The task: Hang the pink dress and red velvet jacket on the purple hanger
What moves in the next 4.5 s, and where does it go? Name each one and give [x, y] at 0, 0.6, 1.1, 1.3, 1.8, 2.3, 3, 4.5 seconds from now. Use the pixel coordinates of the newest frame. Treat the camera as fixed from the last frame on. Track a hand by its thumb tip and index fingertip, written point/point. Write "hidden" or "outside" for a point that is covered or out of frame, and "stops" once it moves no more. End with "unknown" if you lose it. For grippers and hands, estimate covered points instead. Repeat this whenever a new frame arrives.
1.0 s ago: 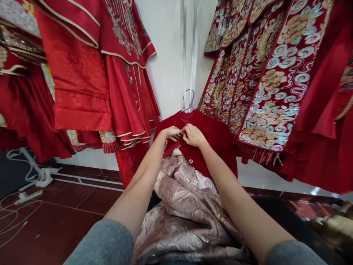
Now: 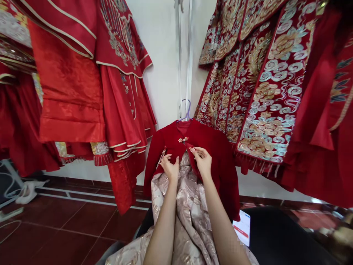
left hand: [177, 157]/[171, 155] [171, 154]/[166, 149] [166, 152]/[162, 148] [167, 152]/[163, 148] [167, 151]/[167, 148] [166, 150]/[166, 147] [167, 149]/[167, 146] [170, 169]/[162, 161]
right hand: [193, 149]/[194, 149] [179, 151]/[179, 148] [174, 151]/[173, 149] [174, 152]/[173, 150] [174, 152]/[172, 151] [170, 148]/[168, 146] [170, 147]/[169, 147] [181, 171]/[180, 167]

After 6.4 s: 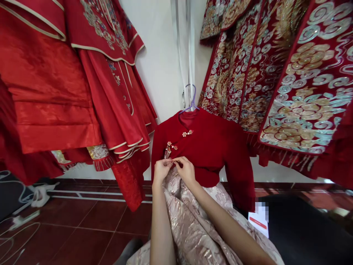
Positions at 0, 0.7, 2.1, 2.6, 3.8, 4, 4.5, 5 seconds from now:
red velvet jacket: [197, 147] [197, 146] [197, 147] [197, 147] [200, 146] [202, 146] [204, 148] [209, 151]
left hand: [173, 163]/[173, 160] [172, 164]/[172, 160] [174, 163]/[172, 162] [175, 161]/[174, 162] [183, 136]/[184, 136] [192, 133]/[192, 132] [193, 133]/[193, 134] [173, 136]/[175, 131]
right hand: [177, 162]/[173, 160] [178, 162]/[174, 161] [178, 165]/[174, 160] [177, 168]/[175, 162] [192, 174]/[192, 170] [199, 172]/[202, 169] [210, 145]/[212, 143] [211, 132]/[220, 112]

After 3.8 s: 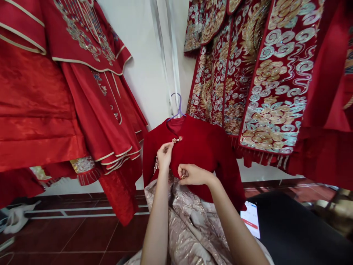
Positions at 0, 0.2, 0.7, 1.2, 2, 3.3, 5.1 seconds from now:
red velvet jacket: [189, 153] [191, 152] [192, 155] [198, 157] [223, 171] [199, 158] [182, 149]
pink brocade dress: [189, 225] [189, 225] [189, 225] [189, 225] [186, 198] [188, 210] [186, 208]
purple hanger: [179, 113] [179, 113] [179, 113] [179, 113] [179, 113] [179, 113] [177, 127]
left hand: [172, 144]/[173, 144] [181, 140]/[180, 139] [181, 140]/[181, 141] [162, 144]/[164, 139] [156, 134]/[156, 132] [157, 151]/[159, 153] [160, 137]/[161, 135]
right hand: [181, 182]/[181, 177] [188, 179]/[190, 176] [197, 151]/[199, 149] [199, 138]/[205, 119] [221, 144]/[217, 140] [236, 185]/[226, 182] [224, 141]/[220, 124]

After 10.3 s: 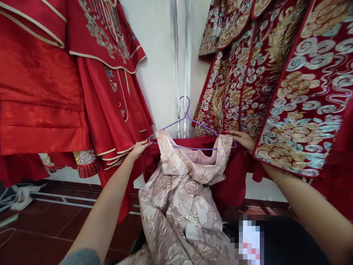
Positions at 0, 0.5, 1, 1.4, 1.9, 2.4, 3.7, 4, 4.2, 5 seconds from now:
red velvet jacket: [223, 177] [225, 177] [212, 160] [196, 163] [194, 161] stops
left hand: [153, 143]/[151, 142] [150, 133]/[143, 129] [165, 138]/[162, 137] [179, 148]/[177, 143] [177, 148]/[177, 144] [177, 148]/[178, 144] [180, 147]/[182, 146] [175, 152]/[181, 150] [176, 157]/[182, 156] [161, 161]/[157, 156]
right hand: [228, 135]/[224, 136] [242, 137]/[237, 118] [216, 147]/[214, 140] [188, 150]/[187, 145] [184, 147]/[183, 145] [183, 145]/[181, 143] [182, 145]/[183, 139] [181, 155]/[188, 142] [181, 175]/[183, 157] [171, 174]/[170, 160]

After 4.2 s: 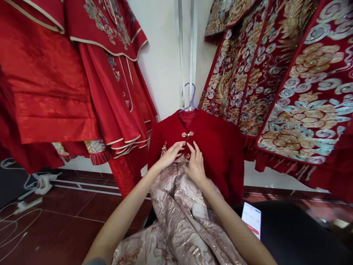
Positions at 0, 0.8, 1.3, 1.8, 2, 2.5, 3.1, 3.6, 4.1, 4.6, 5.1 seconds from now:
left hand: [182, 145]/[188, 144] [167, 150]/[162, 145] [167, 149]/[164, 146] [168, 149]/[168, 144] [170, 148]/[169, 144] [170, 147]/[169, 146] [170, 176]/[171, 174] [175, 177]/[176, 178] [182, 165]/[177, 157] [179, 168]/[175, 162] [178, 164]/[177, 161]
right hand: [187, 162]/[188, 145] [177, 160]/[176, 147] [174, 162]/[177, 154] [171, 147]/[169, 145] [172, 148]/[169, 147] [171, 145]/[171, 145] [190, 163]/[188, 164] [188, 171]/[185, 169] [189, 172]/[186, 170] [186, 171]/[186, 168] [177, 160]/[176, 159]

